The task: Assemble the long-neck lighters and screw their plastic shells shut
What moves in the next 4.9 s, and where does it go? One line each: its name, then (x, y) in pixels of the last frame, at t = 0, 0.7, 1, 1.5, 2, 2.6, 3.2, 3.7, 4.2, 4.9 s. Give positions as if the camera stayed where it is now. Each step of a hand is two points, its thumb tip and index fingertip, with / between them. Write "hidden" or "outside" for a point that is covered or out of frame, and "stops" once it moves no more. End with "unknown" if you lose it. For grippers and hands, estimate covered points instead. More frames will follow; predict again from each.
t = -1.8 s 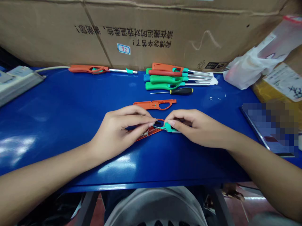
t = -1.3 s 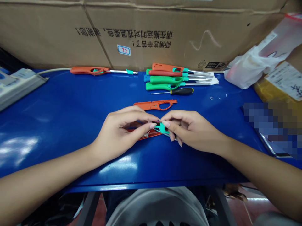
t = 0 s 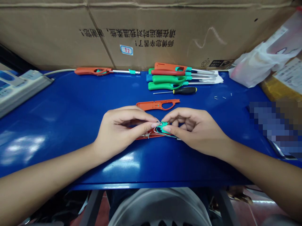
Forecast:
orange long-neck lighter body with wiring: (151, 134) (152, 134) (151, 134) (151, 135) (154, 135) (157, 135) (159, 134) stops
left hand: (157, 125)/(158, 124) (157, 127)/(161, 128) (157, 125)/(159, 125) (156, 126)/(161, 125) (155, 148)/(166, 130) (154, 140)/(168, 124) (155, 139)/(168, 129) (157, 138)/(168, 131) stops
right hand: (162, 128)/(162, 125) (163, 127)/(163, 125) (165, 126)/(161, 127) (166, 131)/(160, 125) (168, 133)/(163, 128) (171, 133)/(167, 132) (173, 130)/(169, 131) (172, 131)/(167, 130) (183, 131)/(181, 136) (184, 133)/(181, 139)

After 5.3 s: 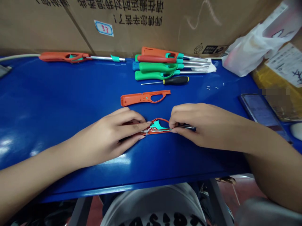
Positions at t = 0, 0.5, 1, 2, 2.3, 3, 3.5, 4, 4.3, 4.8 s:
left hand: (143, 135)/(154, 128) (143, 135)/(154, 128) (143, 135)/(153, 128) (142, 136)/(152, 129) (143, 137)/(155, 120) (141, 135)/(157, 122) (141, 134)/(153, 127) (143, 134)/(154, 127) (142, 134)/(153, 126) (140, 133)/(152, 121)
right hand: (175, 129)/(174, 133) (174, 134)/(174, 140) (169, 129)/(172, 137) (167, 128)/(168, 131) (167, 144)/(159, 135) (187, 129)/(189, 133) (188, 123)/(186, 131) (186, 125)/(187, 134) (179, 125)/(183, 124) (170, 121)/(169, 123)

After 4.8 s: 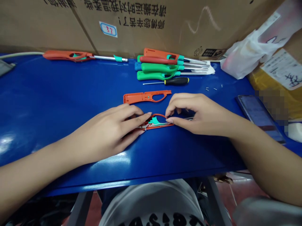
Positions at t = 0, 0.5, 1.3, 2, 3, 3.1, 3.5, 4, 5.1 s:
left hand: (142, 130)/(153, 119) (145, 133)/(153, 128) (148, 135)/(150, 129) (139, 127)/(145, 128) (134, 131)/(154, 126) (133, 130)/(154, 127) (132, 126)/(151, 126) (134, 131)/(155, 128) (132, 126)/(150, 117)
right hand: (171, 119)/(170, 121) (169, 124)/(167, 127) (171, 122)/(169, 125) (172, 122)/(168, 126) (172, 122)/(168, 125) (173, 122)/(168, 125) (170, 120)/(170, 125) (170, 123)/(170, 122) (171, 113)/(173, 114)

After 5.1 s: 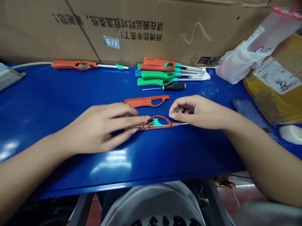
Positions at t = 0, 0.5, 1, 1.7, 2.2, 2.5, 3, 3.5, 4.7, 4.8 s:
orange plastic shell cover: (146, 101) (146, 101) (146, 101) (146, 101) (146, 101) (146, 101) (146, 101) (146, 101) (152, 112) (152, 113)
left hand: (132, 129)/(149, 121) (130, 124)/(134, 125) (132, 125)/(134, 125) (130, 125)/(135, 124) (142, 129)/(146, 123) (144, 128)/(147, 121) (141, 124)/(144, 123) (140, 123)/(144, 120) (138, 106)/(137, 108) (137, 106)/(137, 108)
right hand: (169, 117)/(171, 117) (171, 124)/(173, 122) (163, 124)/(163, 124) (162, 123)/(164, 126) (162, 123)/(164, 127) (163, 122)/(163, 126) (163, 124)/(164, 127) (168, 113)/(166, 118) (167, 122)/(159, 103) (166, 121)/(160, 107)

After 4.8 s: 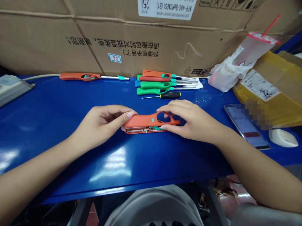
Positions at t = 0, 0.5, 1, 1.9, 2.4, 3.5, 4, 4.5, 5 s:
orange plastic shell cover: (150, 120) (151, 121) (149, 126) (148, 127) (148, 128) (148, 128) (148, 127) (149, 128) (148, 124)
left hand: (137, 114)/(137, 116) (140, 129)/(141, 116) (137, 132)/(140, 124) (134, 133)/(139, 126) (135, 134)/(138, 127) (137, 134)/(140, 126) (136, 134)/(139, 126) (137, 134)/(139, 128) (138, 132)/(141, 121)
right hand: (163, 127)/(157, 114) (162, 129)/(159, 119) (159, 132)/(155, 123) (159, 132)/(155, 125) (158, 133)/(154, 124) (158, 133)/(153, 123) (159, 132)/(153, 124) (159, 132)/(154, 124) (161, 130)/(154, 125)

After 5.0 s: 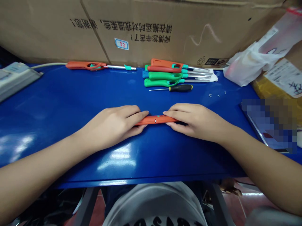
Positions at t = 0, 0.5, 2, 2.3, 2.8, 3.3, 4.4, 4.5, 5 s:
orange long-neck lighter body with wiring: (156, 122) (157, 121) (158, 121) (157, 123) (160, 117) (155, 105) (157, 107) (156, 108) (155, 113)
orange plastic shell cover: (156, 117) (157, 117) (158, 117) (157, 120) (160, 113) (155, 102) (157, 105) (156, 105) (155, 110)
teal lighter trigger: hidden hidden hidden hidden hidden (164, 106) (165, 111) (163, 112) (161, 117)
left hand: (145, 125)/(148, 115) (147, 124)/(149, 123) (149, 124)/(153, 116) (154, 128)/(158, 123) (147, 120)/(159, 113) (133, 95)/(136, 93) (147, 107)/(146, 110) (146, 107)/(146, 111) (152, 117)/(148, 114)
right hand: (169, 125)/(162, 119) (166, 120)/(164, 120) (168, 123)/(163, 116) (162, 126)/(158, 118) (169, 117)/(160, 113) (174, 114)/(173, 115) (177, 113)/(173, 112) (173, 116)/(176, 119) (168, 119)/(174, 124)

